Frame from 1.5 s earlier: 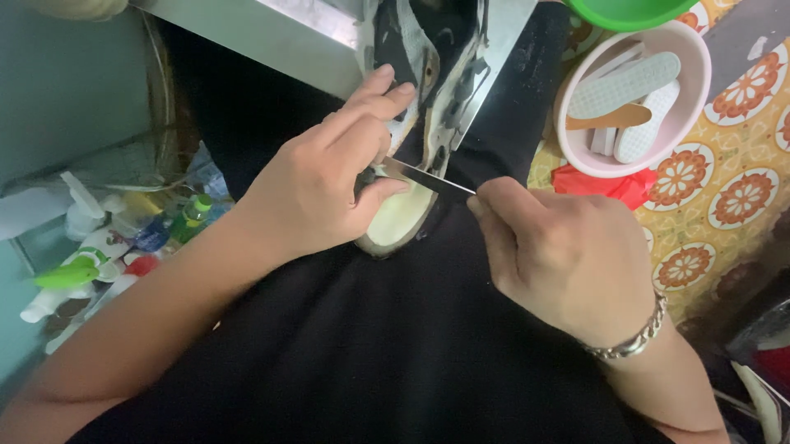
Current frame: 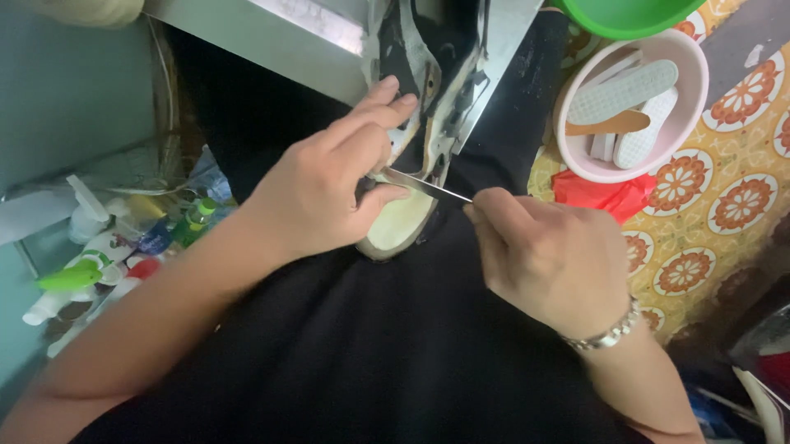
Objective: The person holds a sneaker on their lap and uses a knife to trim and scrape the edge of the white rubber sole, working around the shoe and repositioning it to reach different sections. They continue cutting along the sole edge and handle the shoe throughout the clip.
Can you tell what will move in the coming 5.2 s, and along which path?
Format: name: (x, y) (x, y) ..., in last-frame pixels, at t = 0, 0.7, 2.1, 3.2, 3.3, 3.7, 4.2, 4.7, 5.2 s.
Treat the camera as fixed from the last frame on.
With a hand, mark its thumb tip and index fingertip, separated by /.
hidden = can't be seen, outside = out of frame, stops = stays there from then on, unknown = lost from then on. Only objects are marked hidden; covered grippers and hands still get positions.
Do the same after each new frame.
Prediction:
steel knife: (454, 196) (515, 141) (465, 201) (459, 208) (459, 207) (460, 204) (471, 204) (455, 201) (452, 200)
left hand: (400, 191)/(373, 165) (400, 193)/(380, 154) (399, 190)/(363, 168) (397, 191)/(361, 170) (395, 189)/(360, 172) (396, 193)/(360, 172) (397, 189)/(353, 175) (397, 191)/(354, 175) (394, 190)/(359, 172)
right hand: (472, 213)/(490, 222) (502, 171)/(507, 171) (477, 215)/(493, 216) (492, 225)/(492, 221) (495, 226)/(488, 212) (507, 228)/(495, 207) (501, 222)/(504, 217) (497, 218)/(484, 203) (501, 220)/(487, 199)

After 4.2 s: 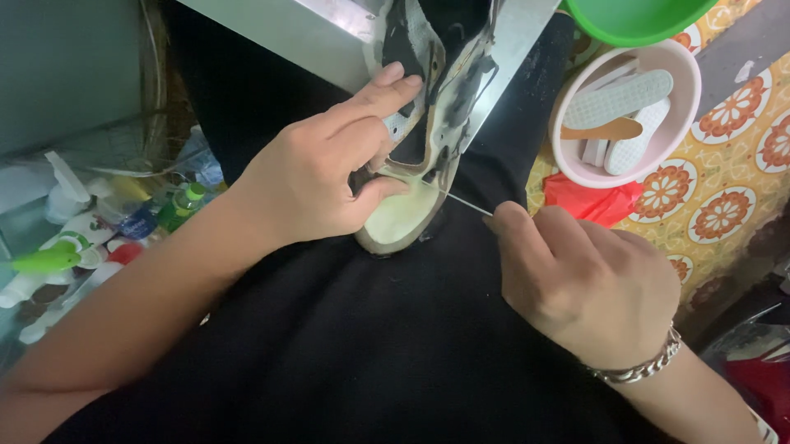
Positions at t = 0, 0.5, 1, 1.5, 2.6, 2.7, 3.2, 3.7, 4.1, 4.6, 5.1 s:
steel knife: (475, 207) (459, 203) (456, 202) (459, 197) (484, 197) (480, 197) (474, 193) (465, 194) (460, 193) (454, 191) (462, 190)
left hand: (400, 188)/(357, 171) (399, 190)/(358, 171) (397, 188)/(363, 168) (392, 182)/(368, 162) (400, 178)/(378, 171) (402, 178)/(374, 172) (400, 180)/(369, 179) (395, 176)/(367, 177) (391, 179)/(368, 176) (387, 180)/(357, 181) (398, 187)/(364, 182)
right hand: (504, 227)/(508, 222) (500, 223)/(489, 207) (504, 225)/(492, 203) (509, 219)/(494, 198) (520, 192)/(516, 194) (521, 192)/(511, 195) (520, 189)/(508, 187) (519, 200)/(496, 183) (512, 199)/(494, 183) (495, 192)/(496, 185) (504, 199)/(501, 187)

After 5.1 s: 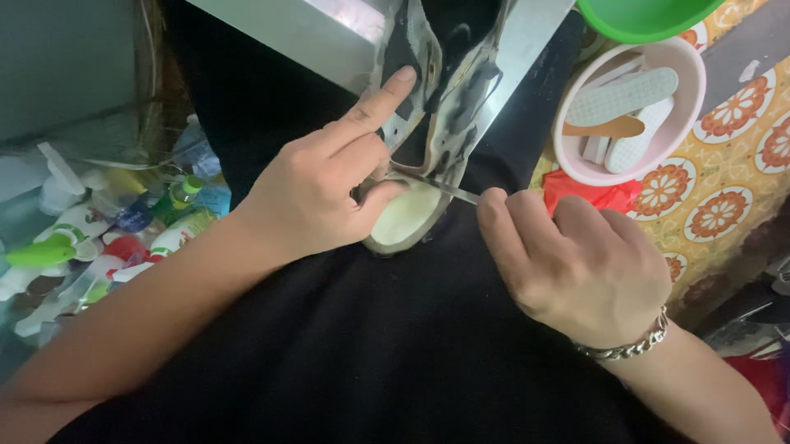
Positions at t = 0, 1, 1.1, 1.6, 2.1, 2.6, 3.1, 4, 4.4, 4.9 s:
steel knife: (464, 195) (481, 201) (482, 202) (477, 198) (478, 200) (475, 194) (484, 191) (543, 176) (505, 189) (502, 183)
left hand: (398, 188)/(363, 183) (403, 186)/(372, 188) (404, 184)/(374, 188) (398, 183)/(373, 190) (399, 186)/(372, 191) (395, 185)/(367, 190) (391, 185)/(370, 195) (411, 201)/(383, 184) (414, 188)/(393, 187) (407, 186)/(390, 194)
right hand: (507, 206)/(504, 194) (523, 200)/(514, 207) (524, 198)/(514, 206) (524, 201)/(507, 197) (520, 214)/(508, 199) (518, 203)/(505, 191) (526, 188)/(519, 186) (552, 165)/(572, 180) (541, 172)/(542, 190) (544, 180)/(543, 179)

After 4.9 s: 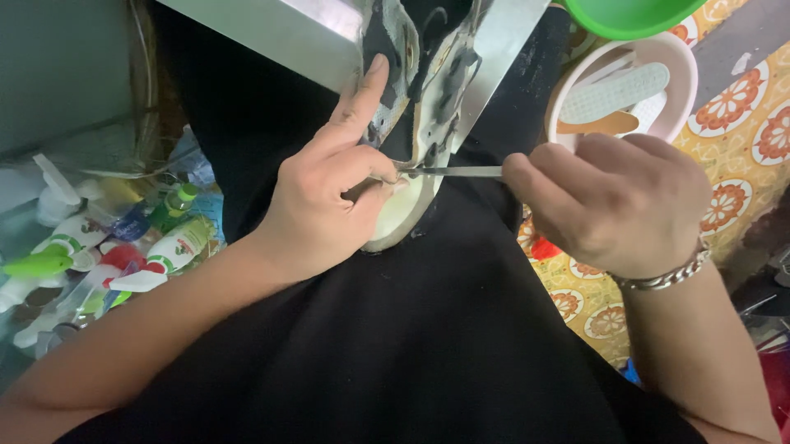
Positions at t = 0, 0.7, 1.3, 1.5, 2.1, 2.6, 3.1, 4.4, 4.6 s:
steel knife: (486, 171) (479, 176) (477, 178) (467, 175) (477, 173) (538, 147) (517, 167) (463, 162) (465, 163)
left hand: (394, 180)/(377, 188) (398, 183)/(381, 193) (397, 187)/(384, 193) (395, 187)/(385, 192) (392, 193)/(380, 197) (411, 199)/(389, 185) (388, 175)/(376, 175) (390, 186)/(383, 193) (388, 187)/(383, 192)
right hand: (527, 166)/(526, 164) (526, 162)/(522, 174) (522, 169)/(518, 170) (511, 166)/(509, 168) (525, 166)/(514, 160) (579, 141)/(582, 145) (524, 167)/(546, 169) (503, 150)/(485, 150) (511, 149)/(493, 149)

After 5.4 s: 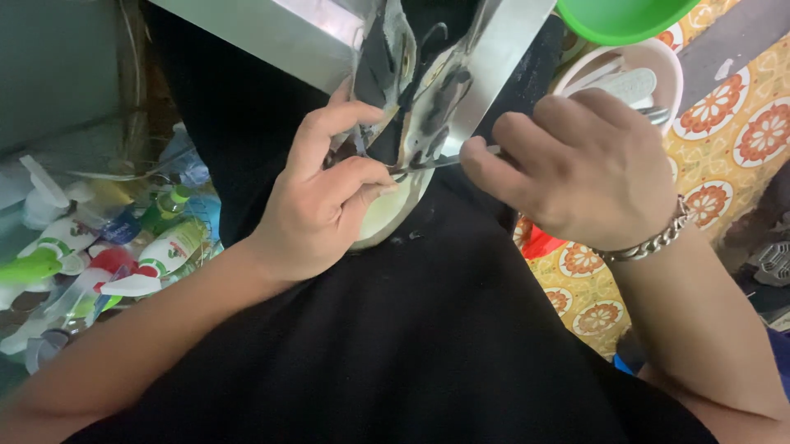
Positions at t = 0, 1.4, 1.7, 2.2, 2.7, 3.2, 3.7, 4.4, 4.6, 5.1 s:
black, grey and cream sneaker: (405, 111) (407, 104) (416, 104) (419, 122) (414, 122) (451, 135) (422, 140) (406, 128) (416, 113) (416, 143)
steel knife: (454, 159) (546, 131) (562, 133) (561, 75) (556, 97) (593, 139) (542, 193) (536, 172) (585, 160) (492, 207)
left hand: (388, 186)/(384, 187) (389, 189)/(378, 185) (397, 198)/(375, 168) (394, 214)/(389, 202) (409, 230)/(378, 200) (379, 176)/(377, 174) (367, 97)/(390, 84) (365, 53)/(354, 57) (378, 23)/(390, 34) (403, 78)/(430, 81)
right hand: (506, 151)/(487, 146) (559, 129)/(578, 133) (531, 156)/(536, 161) (455, 108)/(527, 85) (455, 119)/(507, 118) (477, 157)/(528, 170) (457, 221)/(507, 248) (546, 192)/(497, 171) (560, 195)/(615, 103) (508, 237)/(510, 196)

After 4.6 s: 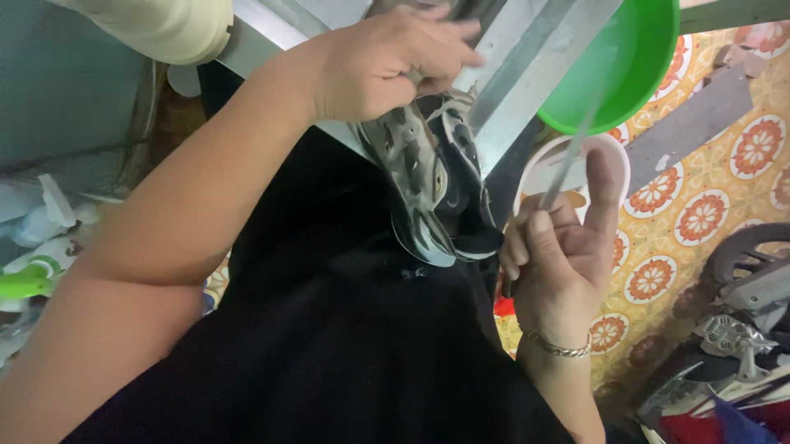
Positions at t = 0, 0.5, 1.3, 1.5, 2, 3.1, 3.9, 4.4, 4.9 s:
black, grey and cream sneaker: (427, 148) (427, 169) (426, 189) (424, 189) (424, 196) (421, 180) (440, 147) (435, 140) (436, 132)
steel knife: (553, 189) (482, 225) (482, 204) (474, 212) (466, 213) (453, 197) (513, 132) (538, 137) (532, 140)
left hand: (407, 81)/(415, 89) (422, 120)/(442, 124) (450, 145)/(456, 151) (451, 140)/(459, 144) (456, 154)/(462, 155) (455, 127)/(451, 127) (395, 124)/(416, 113) (410, 116)/(379, 97) (431, 99)/(433, 87)
right hand: (536, 212)/(572, 152) (494, 249)/(496, 218) (494, 229)/(494, 204) (483, 242)/(489, 210) (474, 235)/(481, 203) (463, 229)/(468, 198) (439, 179)/(484, 148) (445, 177)/(493, 162) (445, 174)/(486, 154)

